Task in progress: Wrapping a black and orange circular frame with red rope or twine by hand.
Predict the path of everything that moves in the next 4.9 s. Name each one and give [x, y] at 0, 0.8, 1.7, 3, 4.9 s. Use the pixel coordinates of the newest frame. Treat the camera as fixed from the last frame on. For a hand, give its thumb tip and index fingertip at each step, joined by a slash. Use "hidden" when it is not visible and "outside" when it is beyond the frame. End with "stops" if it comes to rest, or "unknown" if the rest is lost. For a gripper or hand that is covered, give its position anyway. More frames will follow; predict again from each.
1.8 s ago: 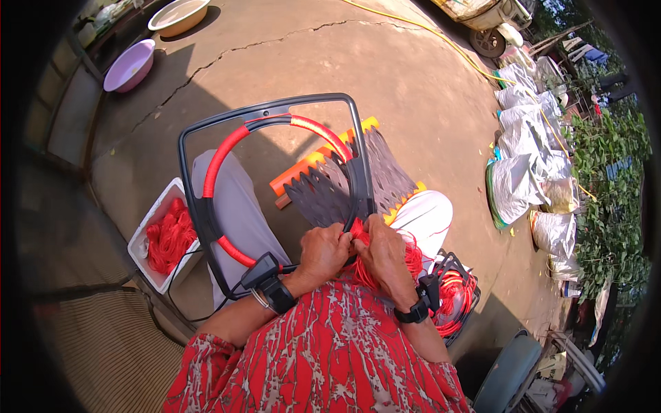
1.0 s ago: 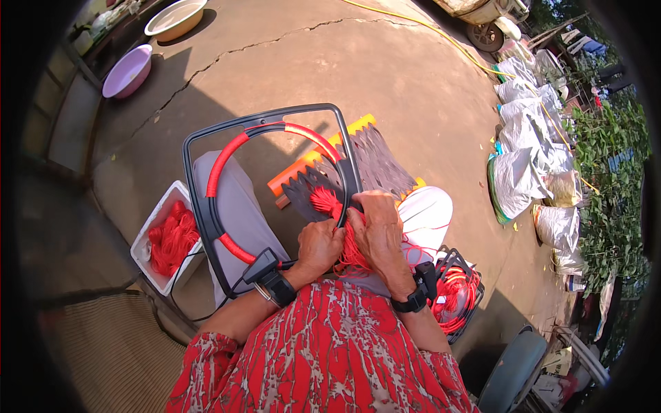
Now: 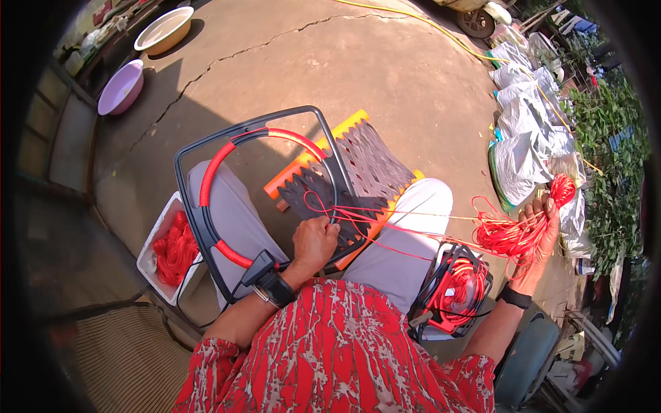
bundle of red twine: [527, 225] [372, 226] [549, 224] [507, 239] [363, 223]
right hand: [552, 202]/[545, 209] [357, 229]/[362, 211] [584, 204]/[582, 198] [526, 222]/[531, 216] [355, 227]/[358, 208]

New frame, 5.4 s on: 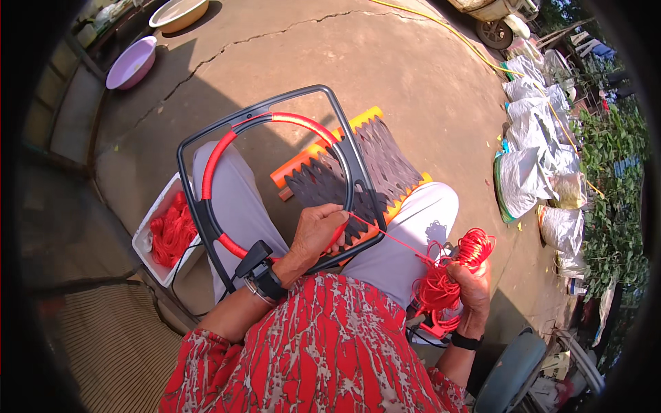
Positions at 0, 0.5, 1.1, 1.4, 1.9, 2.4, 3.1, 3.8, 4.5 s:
black frame with red-wrapped ring: [277, 188] [275, 191] [278, 192] [277, 194] [276, 191] [282, 193] [271, 195] [263, 190] [261, 189]
bundle of red twine: [456, 268] [465, 245] [389, 251] [363, 233] [345, 216] [346, 221] [322, 186] [549, 241] [359, 216]
left hand: [345, 214]/[349, 219] [344, 218]/[345, 227] [352, 229]/[345, 242] [351, 226]/[340, 236] [349, 219]/[338, 227] [350, 231]/[342, 234] [339, 232]/[332, 232] [327, 215]/[317, 217] [329, 217]/[319, 219]
right hand: [453, 265]/[457, 255] [458, 241]/[466, 232] [385, 244]/[391, 230] [362, 220]/[367, 203] [354, 217]/[355, 197] [332, 210]/[341, 197] [312, 199]/[323, 181] [553, 231]/[558, 228] [351, 224]/[356, 207]

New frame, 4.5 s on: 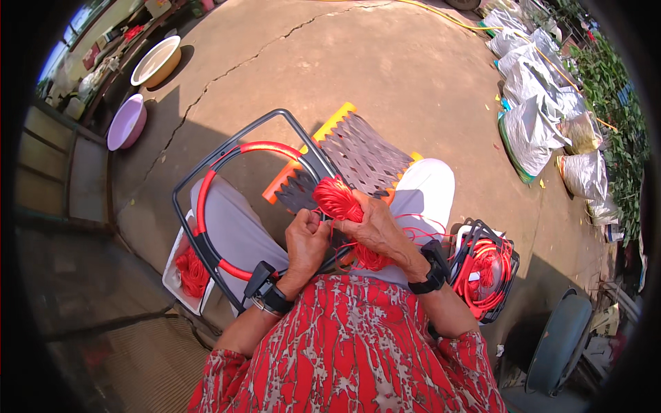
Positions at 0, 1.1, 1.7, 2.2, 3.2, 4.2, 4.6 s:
black frame with red-wrapped ring: [256, 211] [258, 211] [263, 211] [261, 209] [261, 214] [264, 209] [274, 209]
bundle of red twine: [348, 215] [343, 214] [562, 221] [357, 220] [425, 189] [394, 222] [400, 240]
left hand: [327, 222]/[317, 226] [333, 219]/[324, 224] [331, 220]/[322, 223] [331, 223]/[324, 225] [332, 223]/[325, 226] [338, 224]/[334, 223] [335, 230]/[339, 235]
right hand: [341, 225]/[345, 207] [339, 223]/[341, 200] [564, 210]/[571, 203] [346, 232]/[347, 206] [416, 191]/[417, 169] [385, 232]/[383, 218] [392, 251]/[390, 233]

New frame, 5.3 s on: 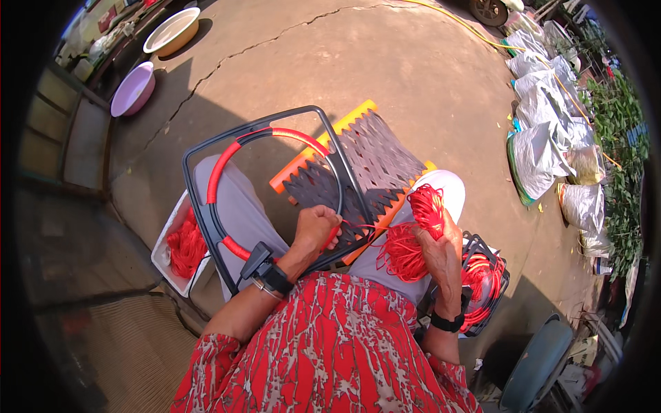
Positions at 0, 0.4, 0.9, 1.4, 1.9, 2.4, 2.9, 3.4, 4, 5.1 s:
black frame with red-wrapped ring: [275, 196] [274, 197] [270, 189] [266, 184] [254, 183] [260, 182] [282, 188] [289, 193] [287, 195] [281, 206]
bundle of red twine: [418, 229] [490, 234] [444, 258] [491, 228] [428, 222] [482, 206] [465, 221] [456, 229] [496, 241] [253, 158]
left hand: [340, 216]/[338, 219] [342, 218]/[340, 225] [344, 201]/[340, 210] [336, 189]/[334, 198] [317, 165]/[317, 173] [325, 166]/[326, 175] [357, 202]/[353, 214] [358, 214]/[354, 225] [357, 217]/[361, 205] [215, 88]/[234, 108]
right hand: [417, 228]/[423, 211] [499, 218]/[501, 214] [430, 261]/[440, 249] [487, 217]/[494, 208] [421, 237]/[415, 216] [474, 205]/[475, 202] [432, 202]/[431, 200] [442, 231]/[443, 227] [489, 237]/[496, 212] [421, 251]/[418, 253]

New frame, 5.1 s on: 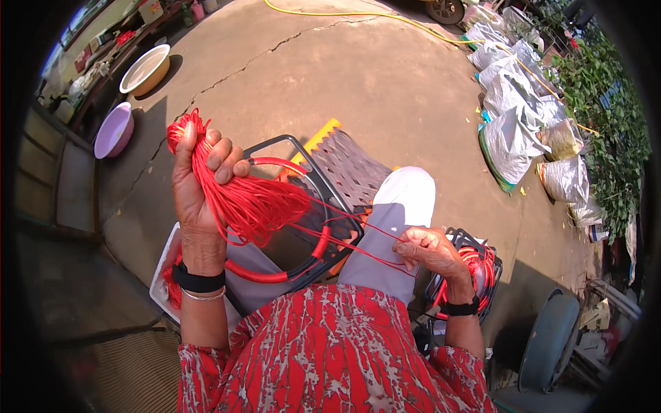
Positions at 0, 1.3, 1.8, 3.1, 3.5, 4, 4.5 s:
bundle of red twine: [229, 184] [231, 191] [258, 203] [319, 237] [307, 224] [311, 216] [323, 238]
left hand: [190, 126]/[208, 143] [225, 145]/[246, 166] [262, 176]/[276, 200] [345, 255]/[345, 245] [332, 228]/[332, 224] [337, 231]/[341, 222] [346, 262]/[346, 250]
right hand: [398, 249]/[396, 252] [377, 228]/[372, 231] [400, 193]/[396, 198] [366, 236]/[369, 230] [391, 216]/[394, 214] [372, 237]/[378, 234] [396, 207]/[395, 206]

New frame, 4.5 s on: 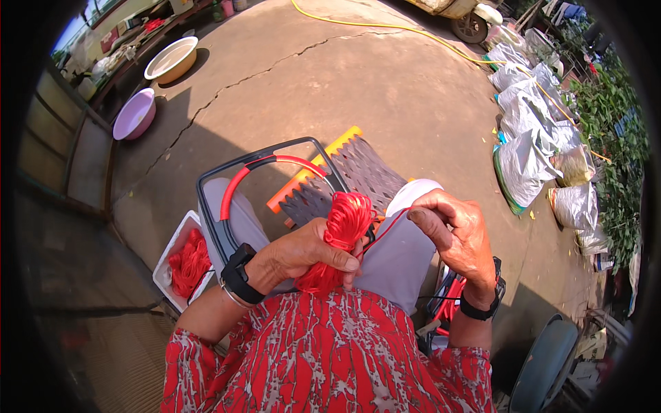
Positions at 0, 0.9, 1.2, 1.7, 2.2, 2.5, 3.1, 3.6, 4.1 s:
bundle of red twine: [339, 240] [324, 230] [345, 249] [348, 245] [333, 242] [332, 216] [325, 193] [342, 226] [345, 237]
left hand: [359, 264]/[359, 253] [342, 252]/[343, 232] [346, 261]/[353, 224] [343, 252]/[350, 211] [338, 251]/[339, 207] [329, 227]/[327, 172] [324, 210]/[327, 154] [339, 233]/[340, 169] [339, 242]/[345, 185]
right hand: [413, 216]/[411, 215] [354, 269]/[356, 268] [364, 222]/[362, 223] [355, 216]/[354, 210] [348, 235]/[351, 231] [340, 239]/[340, 246] [335, 228]/[336, 239] [352, 209]/[347, 209] [352, 212]/[353, 213]

